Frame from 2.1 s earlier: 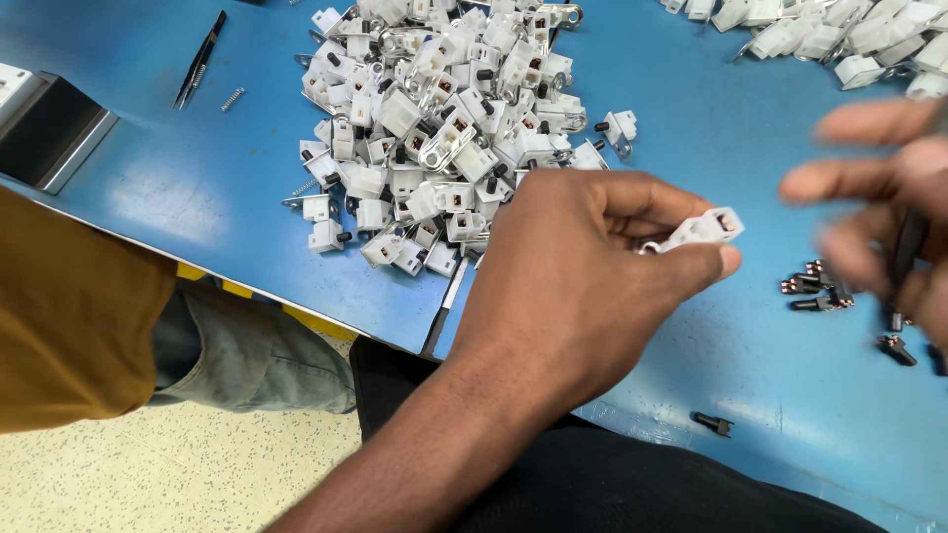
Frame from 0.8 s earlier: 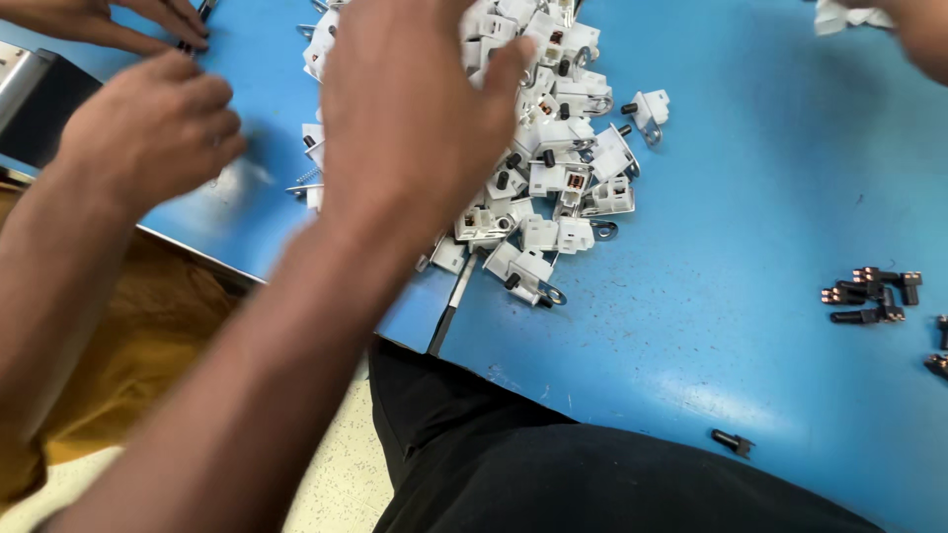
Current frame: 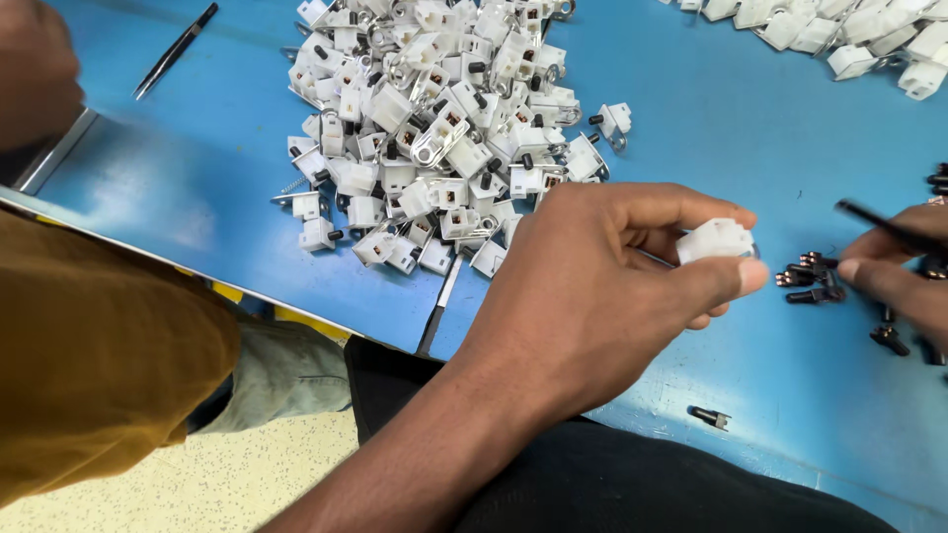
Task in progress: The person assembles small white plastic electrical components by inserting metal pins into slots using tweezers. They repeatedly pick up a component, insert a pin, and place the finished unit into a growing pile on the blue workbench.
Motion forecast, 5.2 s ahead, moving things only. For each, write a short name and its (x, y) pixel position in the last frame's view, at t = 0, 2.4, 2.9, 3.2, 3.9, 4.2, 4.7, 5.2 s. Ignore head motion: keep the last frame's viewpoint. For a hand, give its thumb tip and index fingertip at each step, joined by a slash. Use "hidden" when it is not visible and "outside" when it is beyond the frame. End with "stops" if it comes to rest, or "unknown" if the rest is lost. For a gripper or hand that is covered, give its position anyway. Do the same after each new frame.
black tweezers: (893, 228) hidden (784, 167) (888, 263) (862, 276) (920, 201) (902, 192) (891, 202)
white plastic switch housing: hidden (778, 35) (704, 222) (691, 295) (702, 296) (698, 270) (721, 280) (712, 245)
black pin with copper contacts: (809, 296) (809, 296) (809, 296) (809, 296) (770, 285) (754, 281) (769, 272) (747, 233)
left hand: (752, 276)/(738, 238) (456, 20)/(425, 26) (701, 246)/(668, 198) (716, 315)/(694, 307) (730, 324)/(699, 299) (713, 301)/(697, 272) (756, 303)/(721, 280) (746, 270)/(719, 239)
right hand: (850, 276)/(856, 265) (779, 36)/(774, 22) (741, 233)/(732, 223) (821, 309)/(820, 288) (797, 308)/(809, 289) (771, 267)/(795, 271) (778, 228)/(785, 232) (801, 237)/(795, 225)

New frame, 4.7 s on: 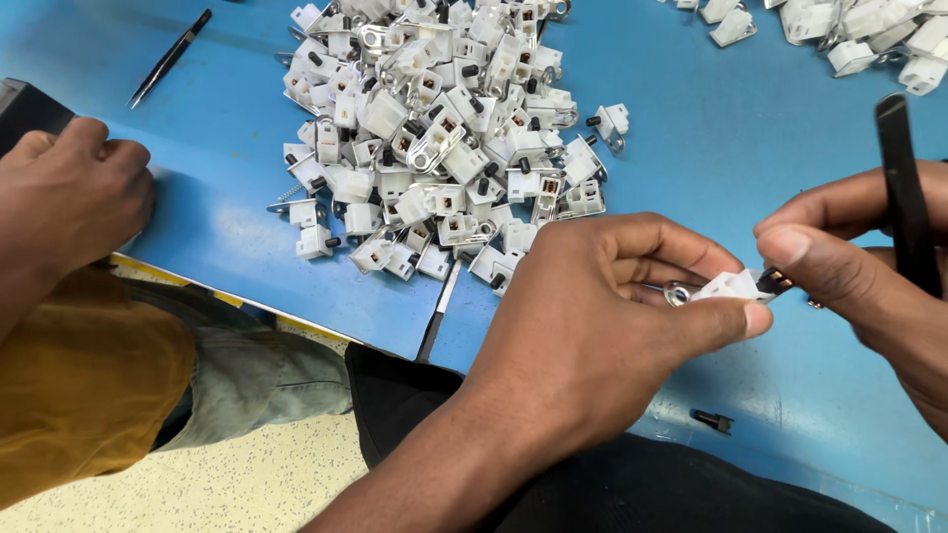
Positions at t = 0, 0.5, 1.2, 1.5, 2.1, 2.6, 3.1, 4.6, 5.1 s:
black tweezers: (907, 195) (895, 205) (859, 199) (789, 250) (838, 265) (860, 272) (856, 291) (856, 203) hidden
white plastic switch housing: (723, 290) (713, 255) (741, 268) (711, 284) hidden hidden hidden hidden hidden
white plastic switch housing: hidden hidden hidden hidden hidden (645, 288) (651, 306) (763, 250) (671, 201)
black pin with copper contacts: (772, 280) (749, 247) (769, 256) hidden hidden hidden hidden hidden hidden
black pin with copper contacts: hidden hidden (821, 295) (821, 295) (821, 295) (813, 303) (808, 308) (782, 245) hidden
left hand: (759, 316)/(723, 289) (749, 282)/(720, 247) (770, 301)/(752, 277) (731, 317)/(710, 294) (476, 59)/(441, 19) (697, 312)/(682, 281) (715, 345)/(691, 300) (843, 306)/(785, 280) (731, 238)/(692, 208)
right hand: (780, 233)/(787, 236) (804, 242)/(797, 228) (878, 116)/(776, 135) (840, 88)/(721, 143) (755, 29)/(751, 50) (772, 298)/(786, 293) (795, 333)/(806, 306) (872, 121)/(795, 84) unknown

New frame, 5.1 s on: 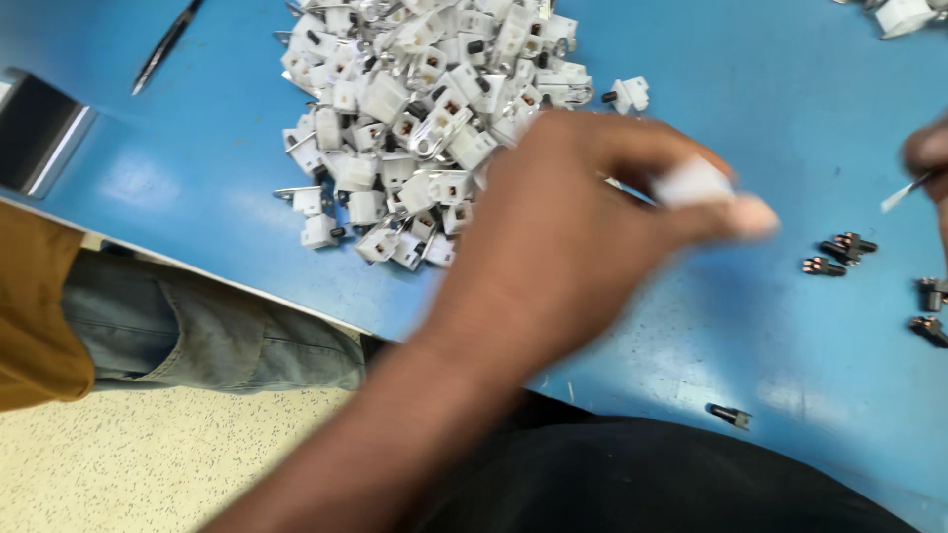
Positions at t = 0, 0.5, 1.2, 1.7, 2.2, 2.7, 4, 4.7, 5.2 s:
black tweezers: hidden hidden (910, 236) (920, 218) (937, 182) (926, 183) (800, 47) (904, 240) (927, 231)
white plastic switch housing: hidden hidden (697, 293) (755, 272) (734, 268) (762, 268) hidden hidden hidden
white plastic switch housing: hidden hidden hidden hidden hidden hidden (711, 72) (694, 326) (709, 309)
black pin with copper contacts: (824, 266) (824, 266) (823, 262) (828, 201) (755, 279) (777, 280) hidden hidden hidden
black pin with copper contacts: hidden hidden hidden hidden hidden hidden (837, 257) (820, 253) (821, 231)
left hand: (756, 224)/(714, 190) (424, 10)/(380, 21) (729, 329)/(695, 320) (786, 318)/(751, 289) (782, 307)/(751, 293) (805, 317)/(767, 296) (512, 69)/outside (780, 384)/(698, 350) (757, 361)/(727, 330)

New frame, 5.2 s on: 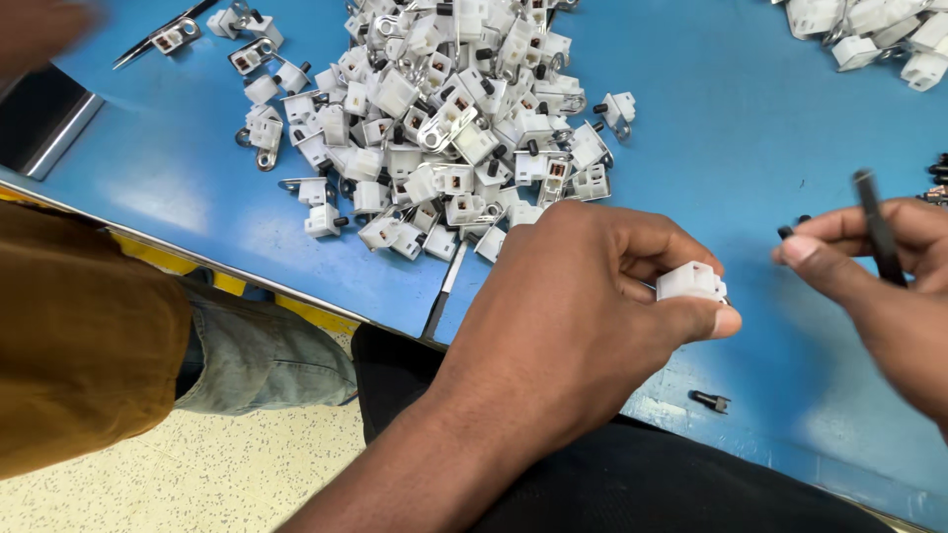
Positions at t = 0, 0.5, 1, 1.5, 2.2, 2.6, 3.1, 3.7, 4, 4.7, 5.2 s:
black tweezers: (880, 234) (850, 188) (875, 231) (822, 190) (817, 179) (769, 111) (738, 68) (840, 226) (854, 233) (895, 253) (821, 167)
white plastic switch housing: (690, 284) (685, 267) (708, 266) (739, 253) (756, 239) (504, 28) hidden hidden hidden hidden hidden
white plastic switch housing: hidden hidden hidden hidden hidden hidden (670, 113) (697, 253) (707, 236) (699, 217) (715, 217)
black pin with copper contacts: (788, 234) (760, 244) (716, 259) (753, 244) hidden hidden hidden hidden hidden hidden hidden
black pin with copper contacts: (799, 231) (799, 231) (799, 231) (799, 231) (799, 231) (799, 231) (799, 231) (799, 231) (791, 206) (720, 212) (736, 210)
left hand: (733, 327)/(706, 306) (715, 310)/(696, 302) (757, 308)/(718, 278) (790, 302)/(749, 271) (787, 284)/(747, 286) (546, 26)/(516, 35) (635, 173)/(630, 50) (725, 268)/(694, 271) (733, 269)/(719, 252) (730, 245)/(722, 218) (751, 241)/(743, 226)
right hand: (784, 250)/(802, 245) (714, 251)/(739, 258) (866, 121)/(804, 129) (922, 34)/(766, 66) (839, 74)/(725, 95) (758, 4)/(728, 27) (704, 134)/(694, 142) (785, 267)/(778, 228) (797, 215)/(786, 211) (869, 136)/(816, 127) (874, 98)/(789, 63)

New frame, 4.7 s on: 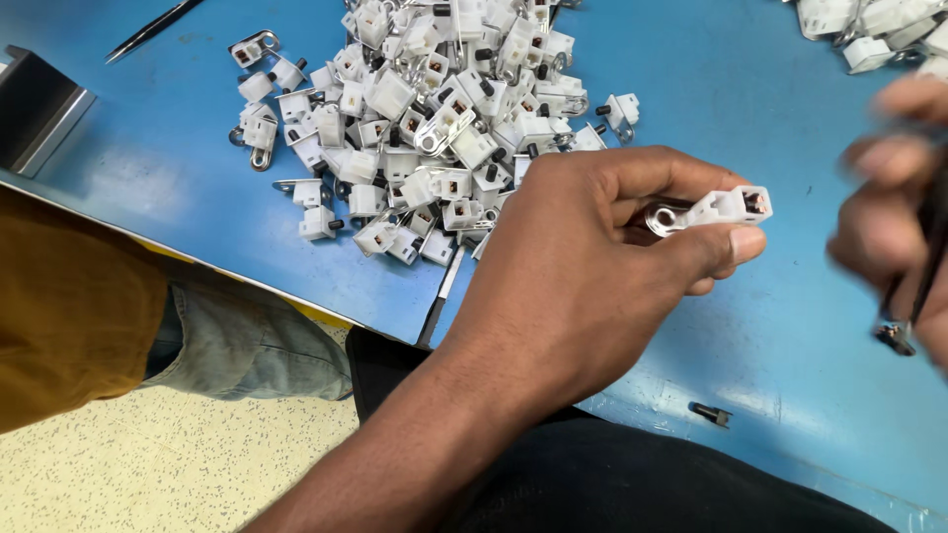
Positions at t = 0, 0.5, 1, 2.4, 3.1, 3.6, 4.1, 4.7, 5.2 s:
black tweezers: (930, 252) (862, 155) (865, 126) (844, 174) (930, 275) (884, 229) (921, 165) outside outside
white plastic switch housing: (720, 210) (739, 211) (751, 184) hidden hidden hidden hidden hidden hidden
white plastic switch housing: hidden hidden hidden (771, 181) (728, 287) (683, 239) (714, 216) (854, 153) outside
black pin with copper contacts: (754, 203) (779, 202) hidden hidden hidden hidden hidden hidden hidden
black pin with copper contacts: hidden hidden hidden hidden hidden (712, 237) (735, 207) (885, 140) outside
left hand: (756, 242)/(745, 212) (784, 238)/(771, 220) (797, 210)/(785, 201) (757, 211)/(711, 144) (762, 330)/(737, 298) (731, 282)/(711, 267) (729, 271)/(721, 261) (920, 199)/(868, 180) outside
right hand: (907, 123)/(845, 114) (936, 71)/(826, 36) (885, 45)/(791, 9) (740, 221)/(768, 194) (858, 321)/(858, 322) (780, 255)/(775, 234) outside/(936, 32) outside outside

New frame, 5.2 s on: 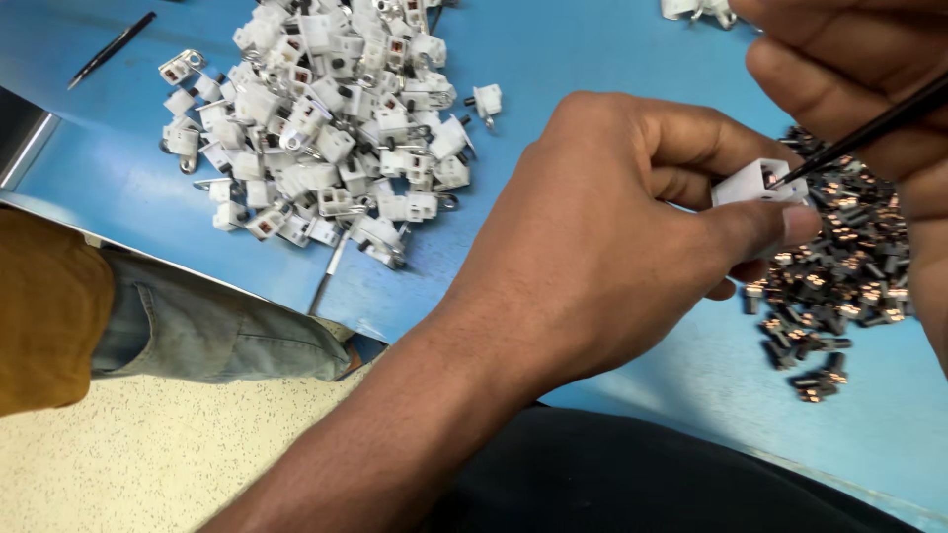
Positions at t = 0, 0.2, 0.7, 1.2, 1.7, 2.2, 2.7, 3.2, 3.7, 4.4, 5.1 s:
black tweezers: (867, 133) (912, 151) outside (897, 30) (826, 25) (656, 274) (557, 333) (737, 337) outside outside (716, 283)
white plastic switch housing: (758, 185) (824, 210) (861, 253) (530, 203) hidden hidden hidden hidden hidden hidden hidden
white plastic switch housing: hidden hidden hidden hidden (758, 67) (577, 271) (521, 252) (512, 244) stops
black pin with copper contacts: (773, 178) (826, 206) hidden hidden hidden hidden hidden hidden hidden hidden hidden
black forked pin: (536, 362) (536, 362) (536, 362) (536, 362) (536, 362) (536, 362) (536, 362) hidden hidden hidden (526, 279)
left hand: (808, 226)/(782, 193) (881, 241)/(843, 213) (942, 289)/(875, 260) (549, 224)/(533, 192) (422, 176)/(430, 117) (533, 315)/(549, 243) (516, 262)/(504, 248) (665, 367)/(657, 362) (671, 349)/(680, 331) (795, 330)/(818, 317) (498, 292)/(520, 293)
right hand: (832, 68)/(761, 29) outside/(827, 61) outside/(894, 103) (859, 64)/(857, 69) (766, 100)/(809, 112) (609, 281)/(598, 284) (535, 363)/(558, 334) (691, 382)/(703, 361) outside outside/(938, 264) (680, 331)/(700, 311)

